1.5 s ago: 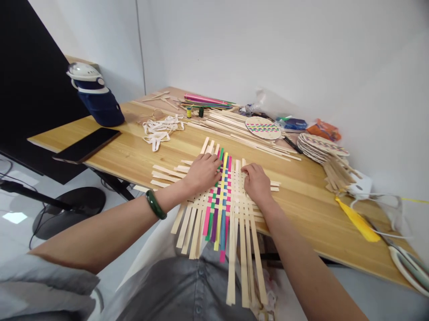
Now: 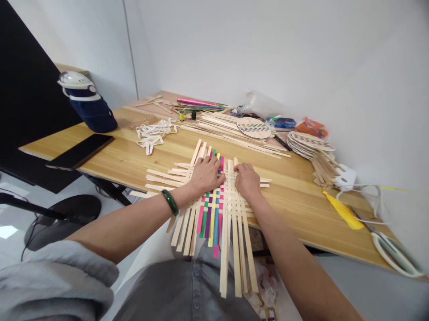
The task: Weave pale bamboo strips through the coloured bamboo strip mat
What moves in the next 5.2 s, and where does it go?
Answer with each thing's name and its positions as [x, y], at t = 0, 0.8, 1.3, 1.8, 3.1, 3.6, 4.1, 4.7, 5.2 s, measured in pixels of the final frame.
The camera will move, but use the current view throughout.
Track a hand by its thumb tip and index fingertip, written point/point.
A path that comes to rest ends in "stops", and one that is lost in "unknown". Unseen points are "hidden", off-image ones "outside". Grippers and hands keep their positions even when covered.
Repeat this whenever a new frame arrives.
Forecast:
left hand: [223, 173]/[220, 168] [230, 174]/[229, 170] [230, 174]/[230, 170] [217, 172]/[220, 165] [207, 175]/[200, 168] [207, 174]/[201, 167] [206, 174]/[201, 167] [202, 176]/[201, 169] [188, 177]/[185, 158]
right hand: [241, 175]/[233, 172] [240, 174]/[233, 172] [240, 174]/[232, 172] [240, 175]/[233, 173] [214, 172]/[204, 165] [211, 172]/[203, 166] [213, 173]/[202, 165] [237, 167]/[227, 159] [244, 176]/[238, 174]

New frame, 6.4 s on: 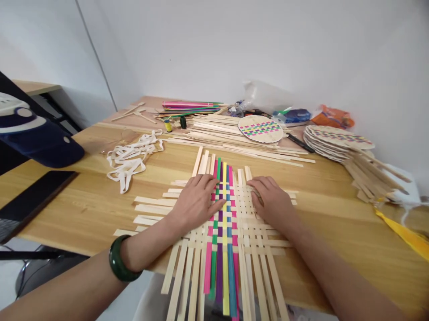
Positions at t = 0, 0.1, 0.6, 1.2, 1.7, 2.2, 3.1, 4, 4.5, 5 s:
left hand: [225, 199]/[219, 183] [225, 199]/[218, 183] [229, 197]/[222, 184] [234, 195]/[222, 184] [234, 196]/[222, 185] [207, 192]/[203, 181] [214, 194]/[207, 185] [245, 199]/[237, 187] [245, 195]/[235, 185] [245, 195]/[235, 185]

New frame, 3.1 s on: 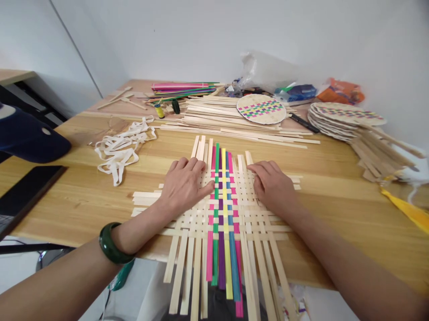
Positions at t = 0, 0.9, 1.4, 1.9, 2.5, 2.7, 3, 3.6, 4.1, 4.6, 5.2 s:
left hand: [213, 181]/[205, 172] [245, 185]/[237, 173] [245, 181]/[234, 171] [246, 181]/[234, 171] [235, 182]/[239, 175] [235, 179]/[240, 176] [231, 179]/[242, 172] [238, 182]/[244, 174] [240, 183]/[246, 174] [245, 188]/[247, 170] [233, 196]/[234, 164]
right hand: [257, 177]/[246, 169] [257, 176]/[246, 168] [256, 177]/[247, 170] [256, 178]/[245, 170] [265, 175]/[257, 174] [262, 180]/[252, 177] [262, 180]/[249, 176] [260, 179]/[248, 175] [260, 179]/[247, 174] [260, 181]/[245, 170] [270, 175]/[257, 164]

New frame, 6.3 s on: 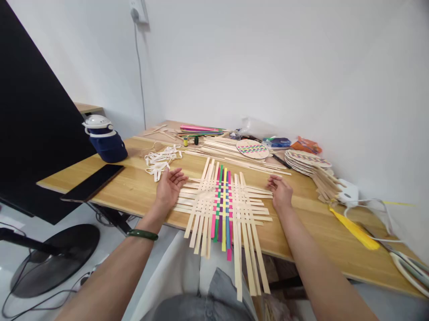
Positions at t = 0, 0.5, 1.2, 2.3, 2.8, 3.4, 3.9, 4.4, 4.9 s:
pale bamboo strip: hidden hidden [236, 162] [239, 189] [223, 189] [232, 160] hidden hidden hidden
left hand: [167, 167]/[179, 169] [164, 166]/[178, 168] [169, 167]/[181, 168] [191, 172]/[193, 173] [215, 181]/[222, 184] [209, 165]/[212, 164] [212, 169]/[215, 169] [213, 171]/[217, 172] [214, 172]/[218, 173]
right hand: [272, 178]/[271, 176] [271, 179]/[270, 177] [253, 170]/[255, 171] [272, 180]/[272, 187] [268, 205]/[266, 211] [256, 165]/[254, 168] [245, 159]/[244, 161] [247, 154]/[246, 156] [240, 159]/[239, 161]

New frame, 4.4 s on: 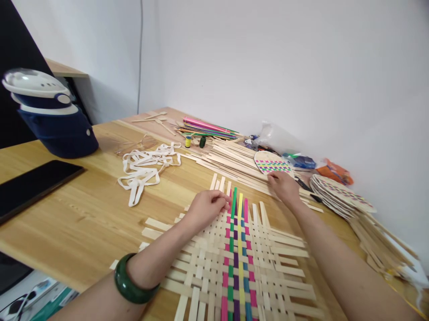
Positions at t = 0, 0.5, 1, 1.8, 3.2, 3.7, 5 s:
pale bamboo strip: hidden hidden hidden hidden hidden [258, 180] [336, 281]
left hand: [225, 202]/[231, 204] [226, 203]/[231, 205] [225, 203]/[231, 206] [225, 203]/[231, 206] [225, 204]/[231, 207] [225, 203]/[231, 206] [210, 271]/[211, 227]
right hand: [269, 176]/[266, 177] [259, 181]/[257, 183] [256, 180]/[254, 182] [252, 178]/[251, 180] [247, 175]/[245, 176] [250, 172]/[247, 176] [316, 264]/[313, 274]

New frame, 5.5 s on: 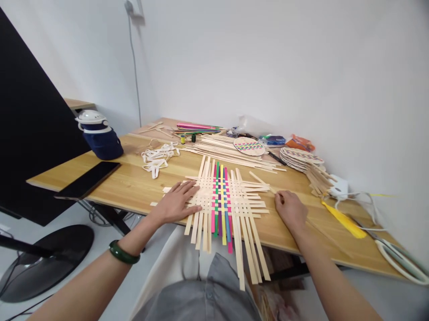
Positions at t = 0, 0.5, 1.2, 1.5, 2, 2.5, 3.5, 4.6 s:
woven bamboo mat with coloured strips: [221, 196] [221, 195] [220, 200] [217, 208] [217, 207] [218, 208] [219, 207] [218, 205]
left hand: [202, 208]/[200, 188] [201, 206]/[199, 188] [195, 188]/[196, 186] [191, 186]/[190, 182] [173, 200]/[172, 197] [184, 196]/[183, 197] [185, 251]/[198, 216] [188, 224]/[194, 209]

